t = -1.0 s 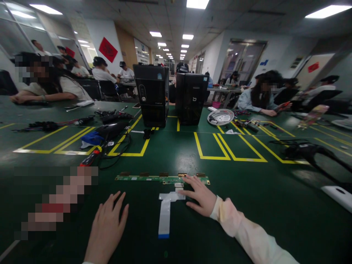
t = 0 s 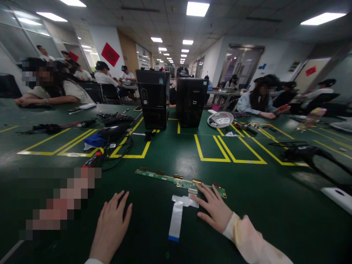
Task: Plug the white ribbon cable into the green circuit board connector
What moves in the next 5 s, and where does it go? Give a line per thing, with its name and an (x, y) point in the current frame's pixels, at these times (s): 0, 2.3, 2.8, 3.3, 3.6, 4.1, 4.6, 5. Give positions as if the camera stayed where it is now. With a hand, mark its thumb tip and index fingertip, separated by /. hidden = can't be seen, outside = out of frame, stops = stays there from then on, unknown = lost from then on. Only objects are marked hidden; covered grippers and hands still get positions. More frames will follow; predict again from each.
white ribbon cable: (178, 208) hidden hidden (283, 192) (282, 191) (264, 194) (192, 214) (162, 221)
long green circuit board: (180, 182) hidden (281, 176) stops

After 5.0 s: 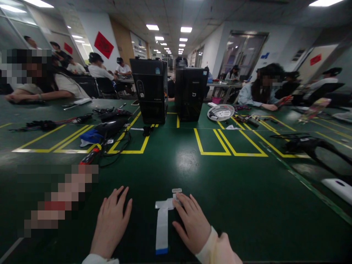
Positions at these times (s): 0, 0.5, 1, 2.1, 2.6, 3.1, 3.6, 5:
long green circuit board: (294, 174) (294, 174) (294, 174) hidden hidden hidden (231, 166) (166, 174)
right hand: (176, 223)/(171, 201) (192, 210)/(191, 190) (281, 181)/(295, 180) unknown

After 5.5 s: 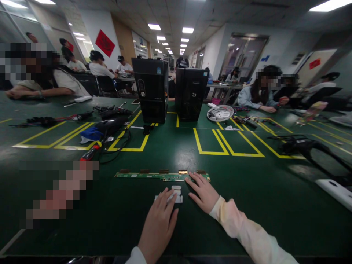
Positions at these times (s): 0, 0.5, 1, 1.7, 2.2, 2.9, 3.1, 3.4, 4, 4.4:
white ribbon cable: (157, 199) (162, 200) (162, 199) (162, 199) (162, 196) (161, 195) (181, 195) (166, 205) stops
left hand: (175, 210)/(178, 194) (186, 211)/(184, 194) (186, 209)/(184, 192) (186, 209)/(185, 192) (182, 207)/(185, 191) (183, 206)/(185, 190) (179, 205)/(182, 189) (153, 211)/(155, 193) (147, 210)/(149, 193) unknown

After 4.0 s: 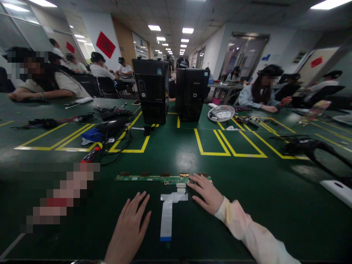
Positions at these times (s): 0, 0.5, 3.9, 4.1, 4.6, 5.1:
white ribbon cable: (167, 208) (169, 207) (280, 182) stops
long green circuit board: (163, 178) (168, 178) (312, 193) stops
right hand: (193, 197)/(187, 184) (190, 212)/(182, 191) unknown

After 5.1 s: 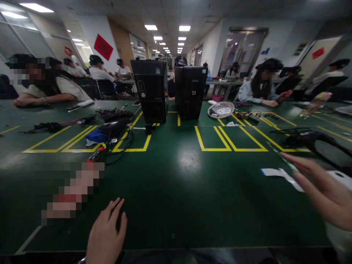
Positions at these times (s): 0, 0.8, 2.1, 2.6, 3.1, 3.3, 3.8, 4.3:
white ribbon cable: (278, 173) (278, 173) (278, 173) (282, 182) (284, 188) (285, 189) (264, 182) (255, 180)

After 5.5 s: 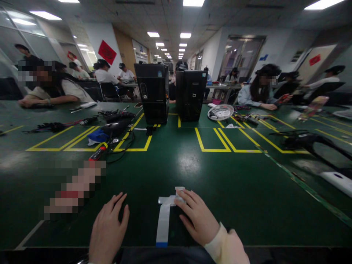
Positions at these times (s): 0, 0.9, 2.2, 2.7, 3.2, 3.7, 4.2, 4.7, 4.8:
long green circuit board: (300, 182) (300, 182) hidden (252, 174) (238, 169) (197, 167) (179, 168) stops
right hand: (184, 216)/(174, 202) (295, 194)/(315, 193) unknown

